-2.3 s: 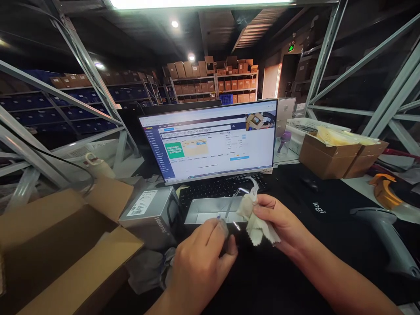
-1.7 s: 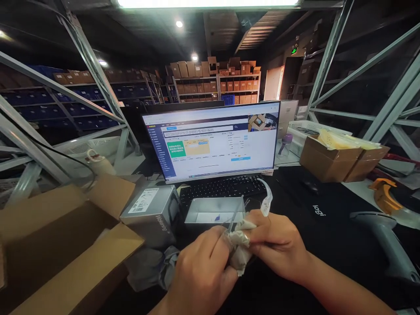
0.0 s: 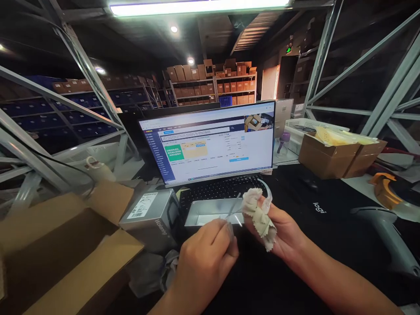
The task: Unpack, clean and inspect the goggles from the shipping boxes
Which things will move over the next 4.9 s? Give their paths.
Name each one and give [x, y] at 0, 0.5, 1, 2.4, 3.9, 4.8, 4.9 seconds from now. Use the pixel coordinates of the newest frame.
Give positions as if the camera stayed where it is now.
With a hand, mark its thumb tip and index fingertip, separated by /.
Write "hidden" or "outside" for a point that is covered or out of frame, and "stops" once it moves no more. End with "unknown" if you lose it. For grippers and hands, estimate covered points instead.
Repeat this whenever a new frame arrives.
clear safety goggles: [244, 206] [226, 199] [225, 201] [235, 240] [252, 190] [253, 179] [261, 171]
off-white cleaning cloth: [259, 217] [247, 259] [291, 226] stops
black goggles case: hidden hidden hidden hidden [225, 263] outside outside
left hand: [228, 235]/[232, 235] [213, 225]/[215, 224] [218, 228]/[218, 221] [196, 260]/[206, 259] outside/[224, 293] unknown
right hand: [258, 204]/[252, 198] [246, 253]/[232, 263] [269, 201]/[260, 196] [249, 216]/[247, 216] [267, 202]/[275, 209] [272, 189]/[280, 199] [279, 184]/[287, 195]

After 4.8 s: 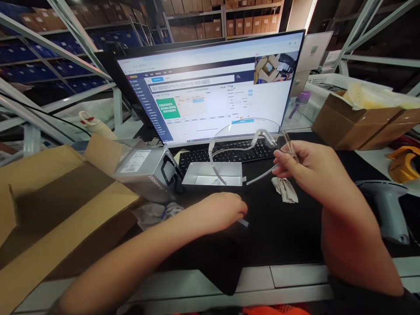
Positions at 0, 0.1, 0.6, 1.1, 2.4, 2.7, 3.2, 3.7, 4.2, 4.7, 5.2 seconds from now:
clear safety goggles: [253, 140] [265, 130] [283, 119] [277, 120] [263, 119] [247, 128] [223, 177] [224, 196] [209, 176] [222, 162] [196, 228]
gray drawstring pouch: [156, 214] [156, 214] [156, 214] [156, 214] [156, 214] [156, 214] [156, 214] [156, 214] [156, 214] [168, 215] [168, 217]
translucent protective film strip: hidden [248, 222] [243, 225] [236, 214] [187, 199] [187, 198] [184, 210] [185, 213] [207, 190] [228, 171] [199, 241]
right hand: [274, 152]/[281, 164] [285, 147]/[291, 160] [303, 139]/[305, 152] [295, 141]/[297, 154] [277, 157]/[273, 169] [263, 170]/[260, 178] [247, 192]/[259, 201] [247, 198]/[256, 198] [227, 184]/[234, 178] [242, 170]/[241, 173] [217, 214]/[218, 221]

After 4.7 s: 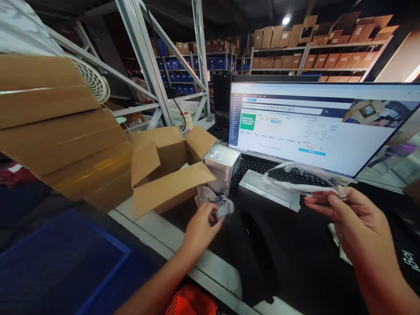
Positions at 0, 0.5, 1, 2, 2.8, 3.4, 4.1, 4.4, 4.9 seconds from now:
clear safety goggles: [304, 179] [267, 221] [281, 206] [256, 229] [244, 242] [254, 214] [244, 219] [240, 233] [231, 239]
gray drawstring pouch: [215, 202] [218, 204] [235, 214] [238, 216] [230, 221] [236, 206] [223, 210] [224, 213] [218, 222]
translucent protective film strip: [308, 189] [267, 233] [288, 213] [260, 222] [250, 239] [263, 219] [249, 230] [246, 244] [240, 241]
left hand: [220, 219]/[218, 212] [210, 203]/[214, 204] [222, 233]/[228, 205] [221, 232]/[234, 206] [207, 225]/[236, 222] [226, 229]/[228, 221] [218, 219]/[214, 227] [211, 222]/[215, 227] [214, 244]/[220, 249]
right hand: [328, 194]/[322, 197] [295, 218]/[287, 226] [310, 216]/[301, 211] [287, 224]/[274, 219] [285, 253]/[258, 240] [272, 217]/[266, 219] [259, 232]/[257, 239] [256, 250]/[246, 249] [256, 249]/[243, 239]

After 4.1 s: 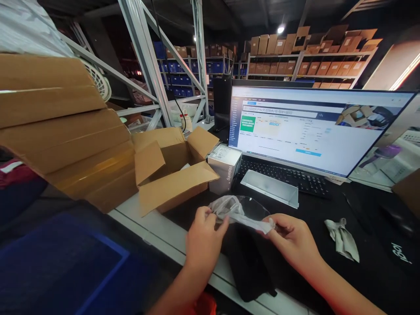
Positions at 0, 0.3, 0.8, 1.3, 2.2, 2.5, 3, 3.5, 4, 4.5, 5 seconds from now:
clear safety goggles: [248, 214] [244, 227] [237, 232] [232, 241] [255, 230] [258, 221] hidden hidden hidden hidden hidden
gray drawstring pouch: [225, 208] [225, 211] [221, 220] [219, 228] [249, 220] [249, 216] [247, 212] [244, 220] [243, 225] [255, 211] [250, 215]
translucent protective film strip: [253, 224] [251, 237] [245, 234] [243, 243] [266, 229] [264, 225] hidden hidden hidden hidden hidden
left hand: [222, 215]/[218, 223] [216, 217]/[220, 222] [220, 238]/[225, 242] [210, 254]/[216, 255] [233, 222]/[238, 226] [240, 224]/[243, 228] [243, 228]/[243, 230] [249, 250]/[259, 254] [233, 210]/[238, 205] [260, 248]/[245, 223] [259, 246]/[258, 258]
right hand: [263, 225]/[261, 232] [261, 240]/[252, 240] [261, 240]/[248, 232] [260, 251]/[245, 242] [282, 232]/[269, 230] [277, 224]/[268, 225] [273, 224]/[264, 222] [262, 232]/[256, 226] [258, 231]/[252, 231] [274, 222]/[267, 228] [275, 226]/[269, 230]

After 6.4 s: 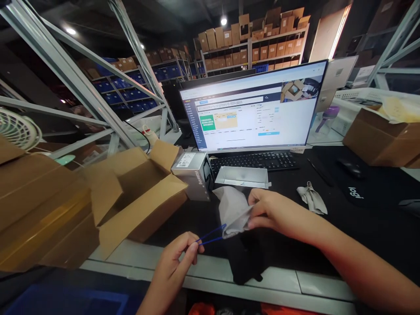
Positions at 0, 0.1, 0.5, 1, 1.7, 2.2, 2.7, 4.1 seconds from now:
gray drawstring pouch: [233, 211] [233, 210] [242, 209] [255, 207] [274, 206] [249, 198] [280, 172] [219, 227]
black goggles case: [245, 257] [245, 257] [245, 257] [245, 257] [245, 257] [245, 257] [246, 236] [210, 230]
open cardboard shipping box: [135, 194] [135, 194] [135, 194] [135, 194] [135, 194] [135, 194] [135, 194] [122, 197]
left hand: [197, 242]/[197, 259] [196, 242]/[197, 257] [192, 242]/[197, 257] [220, 268]/[219, 278] [252, 197]/[250, 203] [246, 207]/[244, 200] [240, 252]/[227, 241] [140, 225]/[131, 213]
right hand: [247, 225]/[254, 227] [253, 223]/[253, 225] [267, 202]/[261, 206] [291, 182]/[276, 174] [265, 185]/[257, 187] [261, 210]/[256, 195] [275, 169]/[283, 150] [235, 203]/[213, 198]

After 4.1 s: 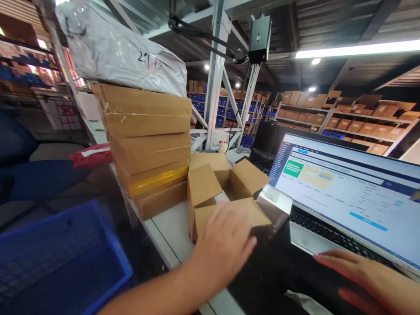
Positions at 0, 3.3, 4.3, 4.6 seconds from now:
open cardboard shipping box: [223, 194] hidden [191, 206] [183, 195]
small flat wipe packet: hidden hidden [306, 250] outside
right hand: [340, 289]/[312, 260] [224, 166]/[226, 164] [324, 264]/[326, 252] outside

